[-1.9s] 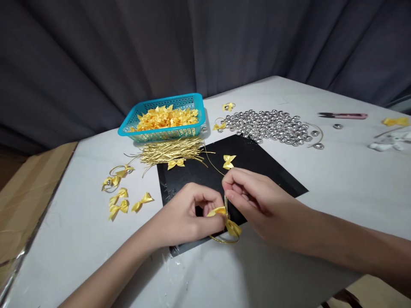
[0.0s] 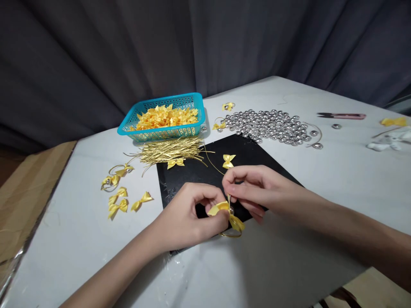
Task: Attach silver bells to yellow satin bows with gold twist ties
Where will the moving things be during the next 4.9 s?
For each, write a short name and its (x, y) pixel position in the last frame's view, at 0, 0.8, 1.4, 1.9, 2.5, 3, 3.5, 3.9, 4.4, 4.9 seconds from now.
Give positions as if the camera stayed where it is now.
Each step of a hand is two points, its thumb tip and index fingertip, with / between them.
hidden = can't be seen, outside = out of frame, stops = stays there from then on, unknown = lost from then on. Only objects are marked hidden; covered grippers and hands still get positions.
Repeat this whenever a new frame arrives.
yellow satin bow with silver bell and gold tie: (228, 214) (222, 201) (221, 195) (218, 188) (216, 185) (216, 182) (222, 189) stops
left hand: (226, 215)/(221, 222) (225, 197)/(216, 209) (222, 192)/(214, 206) (221, 185)/(216, 199) (221, 181)/(214, 197) (220, 182)/(216, 195) (228, 188)/(224, 202) stops
right hand: (219, 193)/(230, 198) (228, 198)/(234, 202) (223, 187)/(217, 187) (234, 182)/(233, 189) (232, 195)/(226, 203) (225, 182)/(232, 187) (216, 191)/(225, 188) (222, 193)/(228, 191) (221, 189)/(226, 188) (222, 188)/(229, 188)

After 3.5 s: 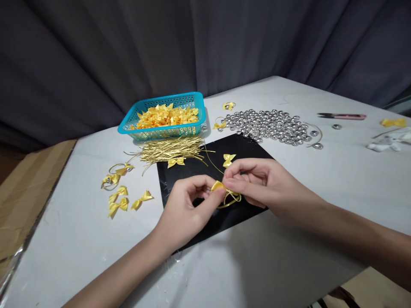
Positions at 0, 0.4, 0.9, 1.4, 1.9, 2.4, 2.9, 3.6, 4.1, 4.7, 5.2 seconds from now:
yellow satin bow with silver bell and gold tie: (222, 188) (223, 189) (223, 187) (225, 188) (226, 187) (221, 181) (224, 184) (230, 195) (230, 194) (235, 202) (235, 204)
left hand: (229, 187)/(225, 200) (230, 189)/(226, 203) (228, 187)/(225, 200) (230, 187)/(227, 202) (231, 186)/(227, 200) (224, 182)/(222, 193) (226, 183)/(223, 195) (237, 195)/(229, 207) (235, 192)/(228, 206) (242, 202)/(233, 213) unknown
right hand: (217, 190)/(225, 186) (222, 192)/(229, 189) (221, 188)/(226, 186) (222, 187)/(230, 186) (220, 176)/(227, 181) (230, 186)/(225, 180) (231, 172)/(227, 174) (217, 172)/(230, 175) (224, 167)/(232, 172) (233, 156)/(247, 160) (243, 149)/(257, 152)

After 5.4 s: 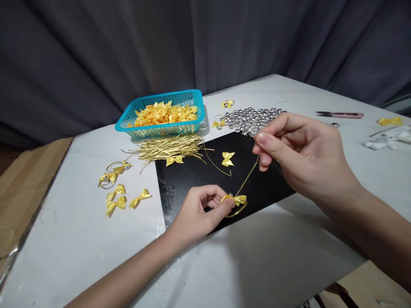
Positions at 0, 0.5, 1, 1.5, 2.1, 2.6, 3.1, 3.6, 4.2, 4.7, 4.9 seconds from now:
yellow satin bow with silver bell and gold tie: (234, 199) (239, 210) (234, 208) (230, 204) (220, 191) (227, 192) (227, 193) (225, 192) (226, 195) (221, 188) (221, 189)
left hand: (240, 199)/(230, 211) (240, 206)/(239, 219) (236, 203)/(226, 216) (231, 202)/(226, 215) (223, 190)/(221, 201) (227, 194)/(224, 205) (226, 193)/(229, 206) (220, 184)/(233, 201) (225, 190)/(224, 196) (219, 186)/(215, 186) (218, 186)/(217, 186)
right hand: (249, 138)/(260, 143) (236, 141)/(246, 151) (242, 137)/(253, 147) (225, 154)/(224, 162) (221, 193)/(231, 197) (229, 195)/(240, 197) (216, 184)/(223, 187) (224, 190)/(231, 191) (225, 185)/(229, 191) (220, 191)/(229, 184) (221, 195)/(230, 185)

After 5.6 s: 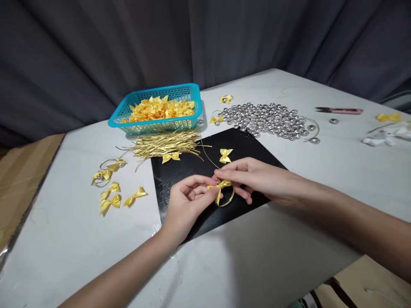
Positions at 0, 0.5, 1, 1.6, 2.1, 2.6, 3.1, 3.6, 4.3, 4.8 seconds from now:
yellow satin bow with silver bell and gold tie: (220, 188) (224, 192) (223, 190) (224, 189) (225, 194) (224, 189) (225, 196) (225, 192) (225, 196) (224, 196)
left hand: (223, 187)/(218, 185) (225, 191)/(220, 189) (225, 191)/(218, 189) (224, 188)/(220, 189) (225, 192)/(228, 193) (224, 188)/(228, 187) (224, 193)/(227, 193) (225, 192)/(220, 193) (225, 194)/(231, 190) (223, 193)/(227, 194)
right hand: (211, 174)/(218, 189) (210, 179)/(228, 199) (215, 183)/(216, 184) (227, 157)/(225, 161) (229, 150)/(229, 152) (233, 151)/(234, 156) (230, 148)/(230, 152) (232, 149)/(232, 153) (227, 153)/(227, 158) (234, 149)/(234, 155)

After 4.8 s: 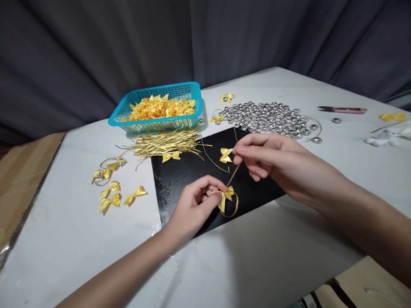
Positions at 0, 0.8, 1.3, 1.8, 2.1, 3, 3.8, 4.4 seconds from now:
yellow satin bow with silver bell and gold tie: (225, 196) (222, 186) (223, 183) (221, 178) (235, 206) (213, 206) (206, 207) (214, 217)
pink thread snips with black blades: (342, 110) (342, 110) (342, 110) (342, 110) (342, 110) (340, 105) (228, 184) (223, 115)
left hand: (223, 193)/(227, 194) (222, 188)/(220, 181) (222, 184)/(218, 179) (227, 172)/(227, 159) (236, 169)/(232, 179) (222, 177)/(221, 175) (213, 179)/(206, 169) (225, 190)/(236, 167)
right hand: (235, 149)/(235, 154) (233, 148)/(236, 156) (233, 142)/(238, 150) (216, 160)/(219, 165) (220, 154)/(221, 160) (340, 104)/(340, 101) (222, 186)/(213, 189) (204, 140)/(214, 138)

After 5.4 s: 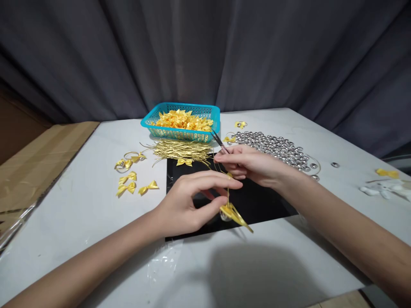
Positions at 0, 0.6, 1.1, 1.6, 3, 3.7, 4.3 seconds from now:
yellow satin bow with silver bell and gold tie: (232, 215) (229, 222) (226, 220) (226, 221) (204, 201) (220, 199) (223, 200)
pink thread snips with black blades: (221, 144) (234, 149) (284, 180) hidden (223, 181) (227, 183) (228, 184)
left hand: (225, 194)/(245, 187) (233, 203)/(246, 185) (225, 200)/(241, 171) (228, 194)/(241, 164) (216, 175)/(215, 162) (209, 180)/(210, 177) (218, 193)/(224, 188)
right hand: (212, 160)/(228, 162) (227, 159)/(239, 166) (281, 188)/(284, 180) unknown

